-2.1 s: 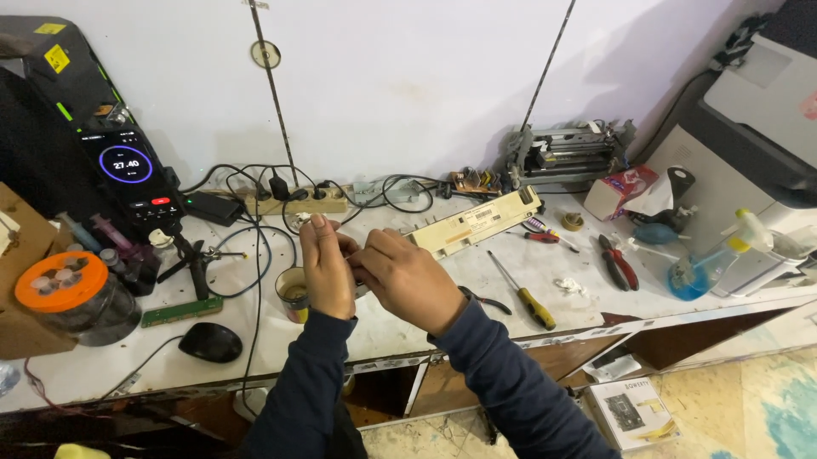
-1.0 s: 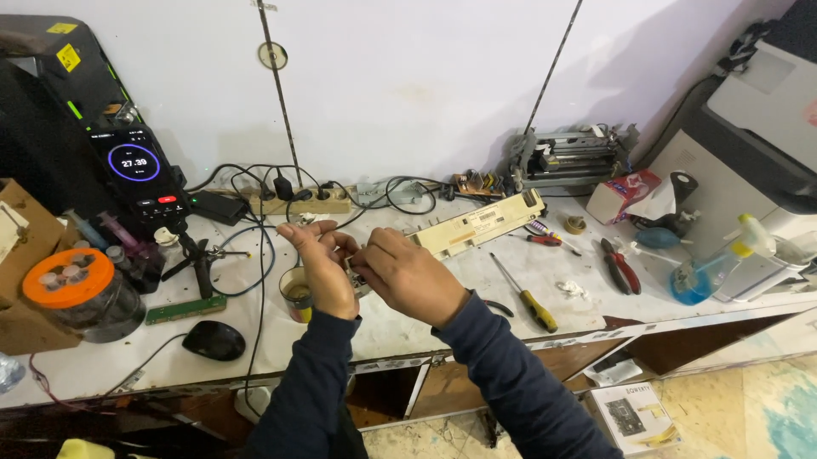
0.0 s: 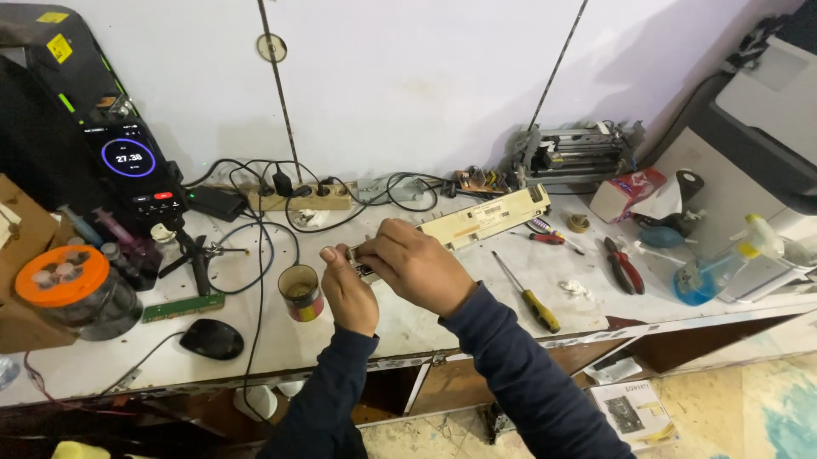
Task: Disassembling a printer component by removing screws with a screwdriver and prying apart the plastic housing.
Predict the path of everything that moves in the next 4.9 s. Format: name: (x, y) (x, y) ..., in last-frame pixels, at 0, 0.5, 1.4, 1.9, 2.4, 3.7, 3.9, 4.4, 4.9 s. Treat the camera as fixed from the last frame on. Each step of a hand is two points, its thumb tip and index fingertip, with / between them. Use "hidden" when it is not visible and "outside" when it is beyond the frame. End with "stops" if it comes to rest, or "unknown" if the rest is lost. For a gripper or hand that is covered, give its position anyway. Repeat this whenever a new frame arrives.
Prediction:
beige plastic printer housing: (456, 231) (457, 223) (457, 218) (455, 218) (457, 218) (436, 225) (433, 222) (435, 223) (450, 229)
left hand: (323, 252)/(365, 261) (327, 246)/(365, 262) (331, 241)/(366, 253) (331, 241)/(366, 252) (331, 242)/(364, 251) (346, 243)/(363, 241) (342, 239)/(359, 237) (341, 240)/(355, 229) (342, 247)/(356, 236)
right hand: (362, 255)/(367, 252) (368, 250)/(367, 246) (365, 246)/(370, 242) (367, 247)/(370, 243) (365, 247)/(367, 241) (291, 261)/(292, 259) (269, 248)/(257, 239) (497, 307)/(511, 292) (500, 298)/(484, 302)

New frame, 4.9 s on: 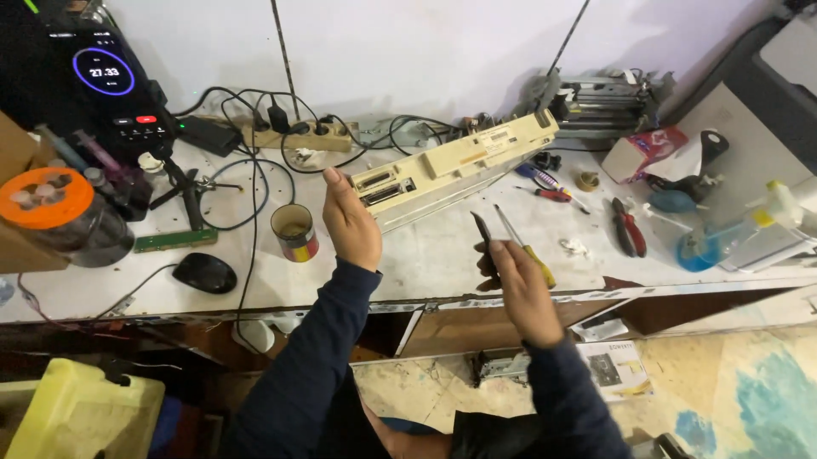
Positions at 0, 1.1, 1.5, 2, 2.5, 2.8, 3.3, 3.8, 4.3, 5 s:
beige plastic printer housing: (449, 171) (459, 185) (473, 181) (462, 193) (468, 199) (470, 198) (473, 199) (472, 201) (474, 199) (479, 201)
black-handled pliers: (488, 249) (407, 239) (415, 232) (420, 248) (399, 272) (400, 271) (411, 266) (426, 250) (413, 272) (413, 269)
left hand: (335, 183)/(350, 175) (331, 206)/(369, 214) (333, 208)/(370, 215) (336, 210)/(371, 219) (341, 208)/(379, 225) (348, 209)/(380, 224) (346, 212)/(378, 232) (345, 215)/(377, 230) (349, 211)/(381, 221) (353, 212)/(387, 230)
right hand: (496, 245)/(479, 249) (388, 215)/(399, 253) (394, 214)/(406, 244) (423, 217)/(415, 257) (406, 244)/(383, 280) (406, 244)/(383, 278) (409, 240)/(400, 277) (421, 235)/(421, 262) (417, 255)/(399, 283) (416, 242)/(397, 266)

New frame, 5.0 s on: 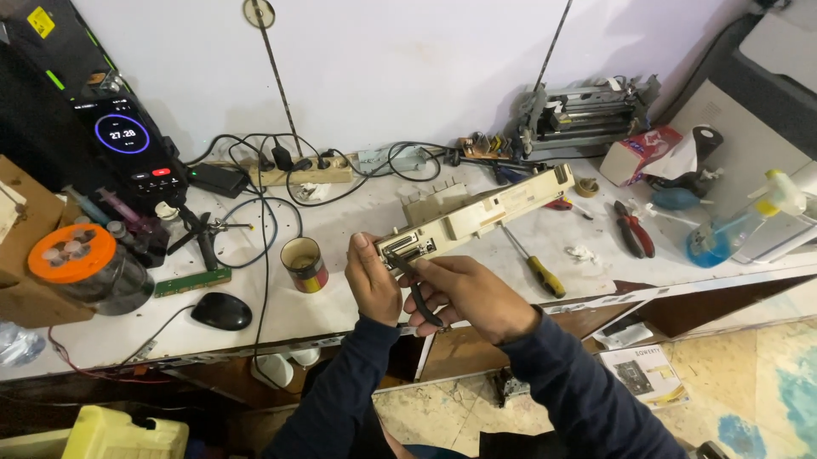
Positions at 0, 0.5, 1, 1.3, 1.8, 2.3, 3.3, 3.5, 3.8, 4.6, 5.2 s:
beige plastic printer housing: (474, 215) (497, 200) (471, 213) (472, 213) (472, 216) (483, 207) (477, 221) (478, 214) (471, 213) (469, 204) (466, 201)
black-handled pliers: (416, 287) (416, 250) (417, 287) (415, 291) (420, 288) (418, 252) (427, 284) (416, 257) (460, 282) hidden hidden
left hand: (355, 237)/(388, 252) (352, 242)/(383, 253) (349, 236)/(384, 249) (354, 238)/(387, 249) (354, 241)/(388, 252) (360, 248)/(388, 256) (359, 242)/(392, 251) (356, 245)/(393, 256) (350, 234)/(384, 247) (343, 220)/(378, 234) (344, 219)/(376, 233)
right hand: (415, 260)/(401, 285) (419, 240)/(432, 265) (419, 263)/(401, 285) (418, 265)/(399, 288) (417, 263)/(406, 288) (422, 245)/(439, 268) (425, 261)/(415, 285) (424, 258)/(437, 269) (469, 291)/(470, 301) (386, 235)/(393, 231) (380, 228)/(385, 227)

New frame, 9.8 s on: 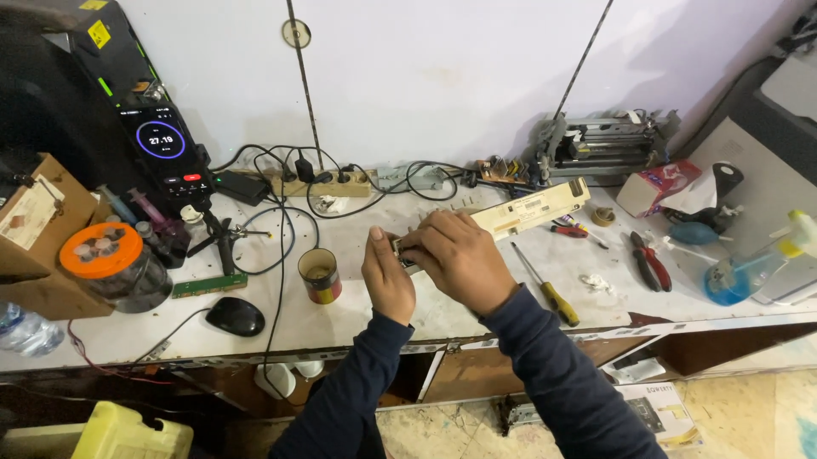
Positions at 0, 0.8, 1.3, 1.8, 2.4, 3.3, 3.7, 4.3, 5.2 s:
beige plastic printer housing: (494, 222) (488, 225) (488, 234) (486, 243) (473, 249) (452, 262) stops
black-handled pliers: hidden hidden (488, 298) (488, 298) (515, 290) (573, 268) stops
left hand: (370, 233)/(399, 250) (372, 234)/(402, 250) (375, 244)/(406, 255) (375, 248)/(406, 257) (372, 257)/(399, 264) (414, 337)/(419, 314) (389, 300)/(404, 265) (393, 258)/(391, 282) (465, 277)/(471, 251)
right hand: (402, 247)/(411, 245) (454, 269)/(454, 266) (460, 298)/(461, 298) (500, 327)/(502, 312) (506, 304)/(507, 305) (585, 320)/(587, 321) (525, 387)/(520, 401) (483, 415)/(478, 409) (506, 408)/(496, 431)

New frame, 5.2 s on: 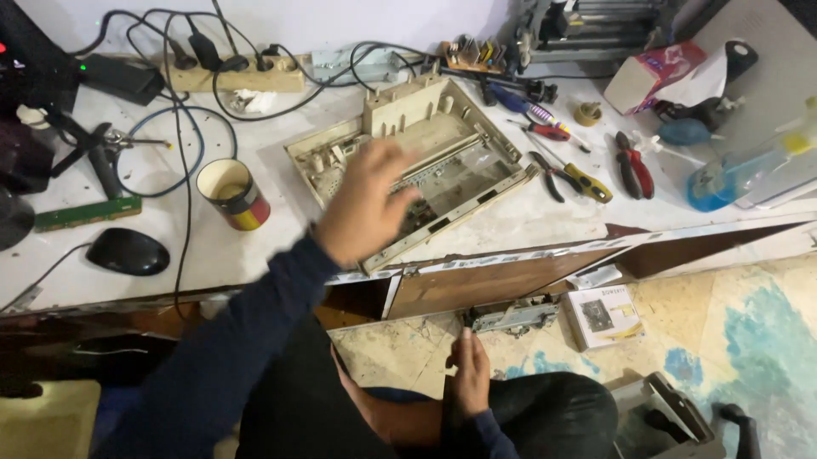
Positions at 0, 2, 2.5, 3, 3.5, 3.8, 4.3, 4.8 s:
yellow-handled screwdriver: (569, 170) (573, 167) (587, 142) (479, 162) (459, 163) (451, 162) (448, 164) (461, 175)
right hand: (468, 333)/(457, 356) (584, 187)/(600, 169) (611, 136)/(640, 120) (490, 157)/(514, 133) (463, 160)/(485, 134) (455, 160)/(474, 134) (448, 163)/(464, 134) (481, 172)/(505, 132)

